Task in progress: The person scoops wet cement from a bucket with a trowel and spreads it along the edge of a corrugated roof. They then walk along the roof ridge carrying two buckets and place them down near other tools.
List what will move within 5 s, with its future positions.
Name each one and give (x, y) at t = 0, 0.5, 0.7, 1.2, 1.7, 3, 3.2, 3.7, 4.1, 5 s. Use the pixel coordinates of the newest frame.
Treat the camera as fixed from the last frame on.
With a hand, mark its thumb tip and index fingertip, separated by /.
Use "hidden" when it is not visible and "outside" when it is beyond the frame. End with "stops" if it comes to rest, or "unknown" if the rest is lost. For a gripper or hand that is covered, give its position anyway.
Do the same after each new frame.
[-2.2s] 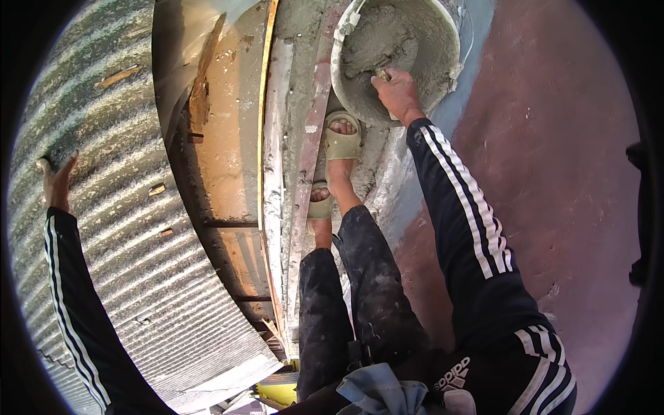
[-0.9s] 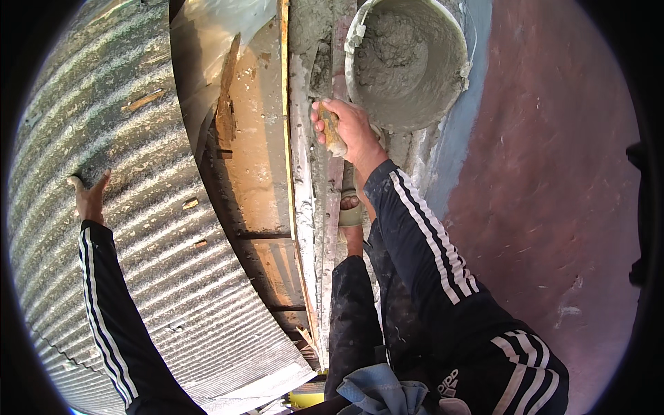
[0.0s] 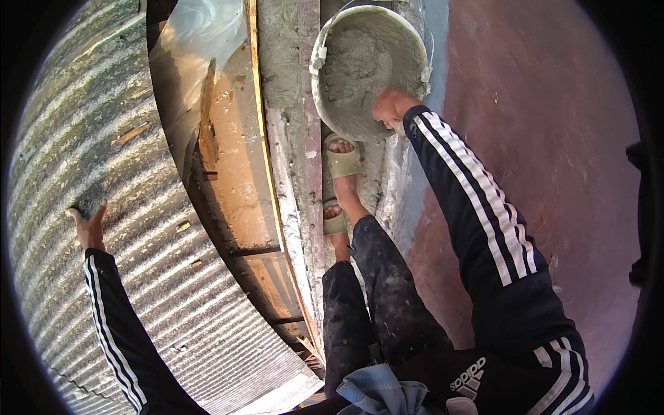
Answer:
trowel with wooden handle: (392, 120) (355, 93) (359, 91) (369, 123) (308, 129) (353, 84) (358, 84) (373, 121) (298, 90) (366, 96)
right hand: (371, 110)/(373, 112) (347, 97)/(353, 99) (352, 99)/(356, 94) (362, 143)/(365, 129) (308, 114)/(291, 124) (346, 87)/(348, 93) (349, 88)/(350, 93) (361, 144)/(366, 131) (298, 75)/(283, 82) (361, 95)/(360, 100)

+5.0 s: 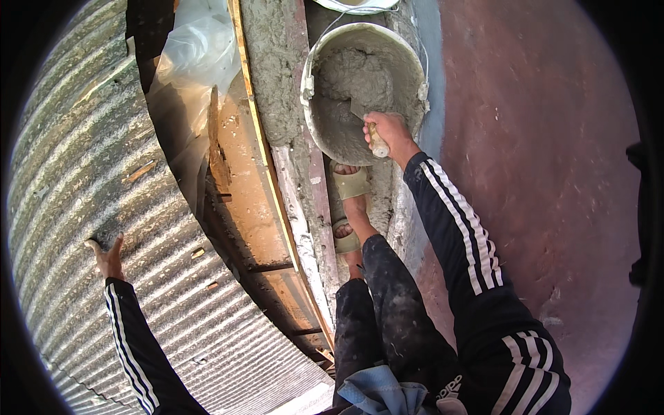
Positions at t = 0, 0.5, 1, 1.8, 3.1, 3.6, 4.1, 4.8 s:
trowel with wooden handle: (366, 116) (357, 106) (372, 118) (274, 80) (286, 179) (406, 134) (380, 142) (389, 175)
left hand: (118, 233)/(91, 237) (116, 234)/(89, 238) (119, 233)/(91, 237) (121, 234)/(93, 238) (121, 232)/(90, 235) (124, 252)/(102, 247) (157, 272)/(130, 270) (169, 269)/(142, 264)
right hand: (362, 115)/(361, 121) (349, 106)/(351, 112) (362, 133)/(366, 128) (266, 59)/(257, 69) (283, 175)/(287, 176) (391, 171)/(403, 159) (375, 162)/(374, 147) (380, 190)/(379, 181)

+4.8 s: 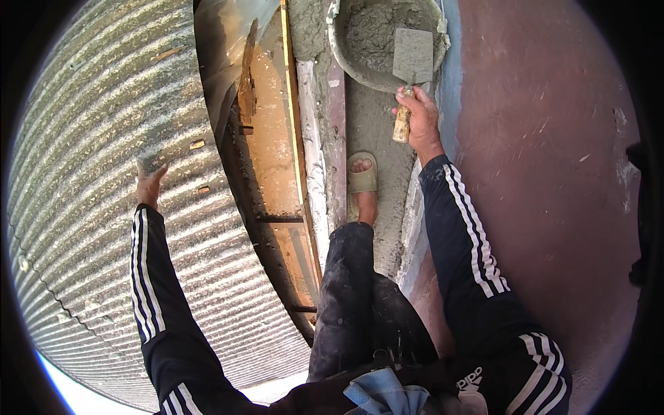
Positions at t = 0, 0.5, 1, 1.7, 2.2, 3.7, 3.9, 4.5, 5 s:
trowel with wooden handle: (410, 81) (411, 119) (414, 156) (364, 175) (365, 174) (416, 123) (417, 152) (390, 189) (389, 188)
cement bucket with wire handle: (388, 36) (388, 36) (388, 36) (388, 36) (388, 36) (394, 72) (391, 103) (389, 148) (385, 154)
left hand: (165, 163)/(142, 159) (193, 205)/(156, 207) (186, 214)/(153, 222) (185, 213)/(147, 209) (185, 218)/(152, 214) (181, 209)/(155, 208) (186, 205)/(156, 212) (367, 205)/(361, 190) (360, 204)/(361, 192)
right hand: (400, 93)/(400, 89) (406, 128)/(407, 122) (404, 165)/(413, 163) (352, 195)/(369, 189) (348, 191)/(369, 180) (397, 122)/(406, 113) (396, 155)/(405, 149) (384, 199)/(390, 192) (400, 198)/(415, 191)

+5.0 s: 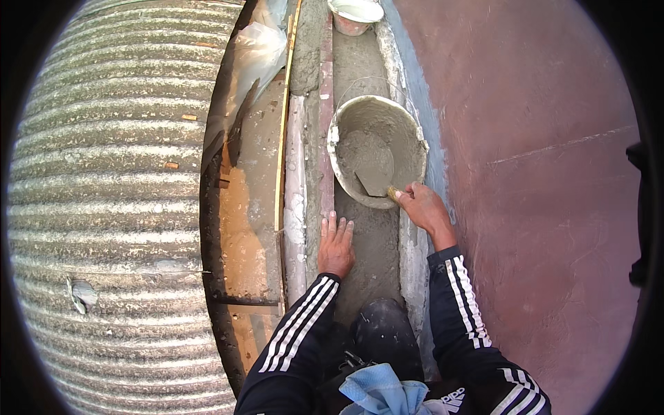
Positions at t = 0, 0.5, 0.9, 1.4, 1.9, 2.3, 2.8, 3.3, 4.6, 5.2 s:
white water bucket: (355, 13) (355, 13) (355, 13) (355, 9) (356, 10) (360, 31) (361, 58) (364, 75) stops
left hand: (349, 242)/(349, 222) (341, 214)/(329, 186) (334, 216)/(324, 183) (335, 220)/(325, 193) (338, 225)/(323, 202) (334, 223)/(323, 196) (334, 219)/(325, 188) (335, 220)/(328, 187) stops
right hand: (399, 194)/(412, 193) (387, 165)/(403, 152) (357, 20)/(368, 22) (351, 31)/(362, 22) (359, 16)/(368, 22) (373, 38)/(375, 48) (378, 75)/(382, 76) (389, 95)/(394, 101) (324, 75)/(323, 81) (348, 85)/(352, 88)

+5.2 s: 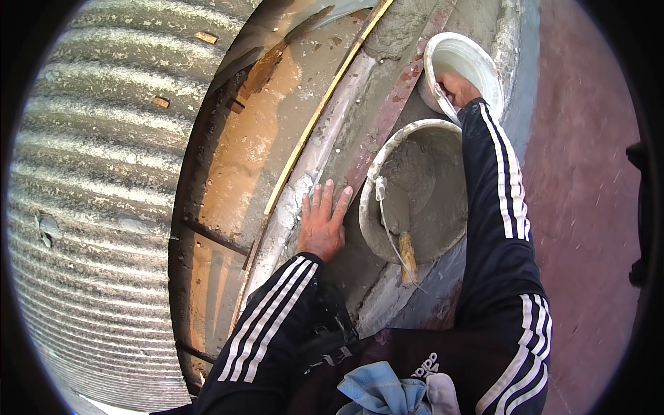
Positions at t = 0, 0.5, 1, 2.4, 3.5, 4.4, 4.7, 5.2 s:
trowel with wooden handle: (402, 230) (402, 230) (402, 230) (400, 226) (371, 317) (282, 312) (348, 279) (274, 284)
cement bucket with wire handle: (418, 191) (418, 191) (418, 191) (422, 192) (386, 263) (287, 315) (266, 376) (271, 379)
left hand: (336, 223)/(349, 189) (335, 221)/(347, 188) (335, 223)/(349, 188) (384, 208)/(372, 183) (311, 322)/(310, 277) (242, 326)/(233, 290) (217, 371)/(209, 338) (237, 382)/(214, 336)
right hand: (434, 75)/(436, 81) (416, 48)/(414, 47) (433, 83)/(436, 90) (412, 204)/(418, 205) (475, 206)/(479, 214) (299, 305)/(304, 288) (292, 275)/(295, 266) (297, 280)/(293, 269)

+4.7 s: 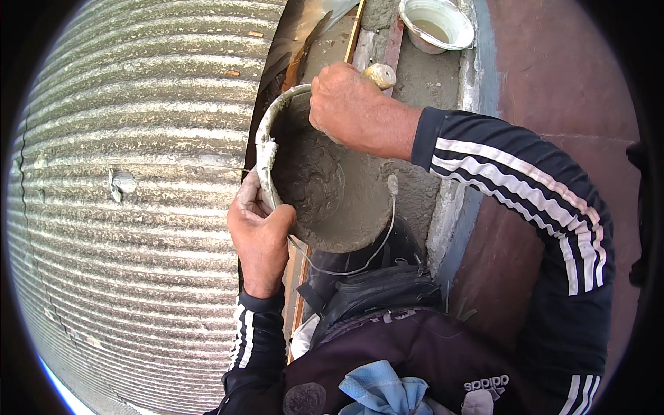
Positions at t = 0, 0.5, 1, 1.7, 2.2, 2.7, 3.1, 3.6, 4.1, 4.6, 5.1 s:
trowel with wooden handle: (371, 81) (333, 153) (329, 178) (390, 37) (415, 3) (366, 107) (343, 128) (345, 150) (341, 172) (388, 63) (393, 2)
cement bucket with wire handle: (326, 170) (331, 178) (308, 173) (301, 161) (313, 158) (326, 163) (324, 171) (324, 171) (319, 162) (308, 136) (314, 149)
left hand: (280, 213)/(278, 173) (300, 226)/(282, 176) (267, 223)/(254, 176) (270, 213)/(256, 171) (283, 205)/(266, 165) (295, 208)/(282, 163) (283, 218)/(272, 169) (314, 227)/(300, 176) (285, 207)/(272, 158) (284, 175)/(268, 138) (289, 199)/(270, 155)
right hand: (344, 124)/(345, 121) (354, 169)/(350, 164) (352, 169)/(358, 161) (404, 33)/(411, 35) (421, 8)/(429, 10) (344, 135)/(349, 130) (325, 174)/(325, 166) (354, 161)/(350, 158) (360, 164)/(367, 159) (406, 57)/(413, 62) outside

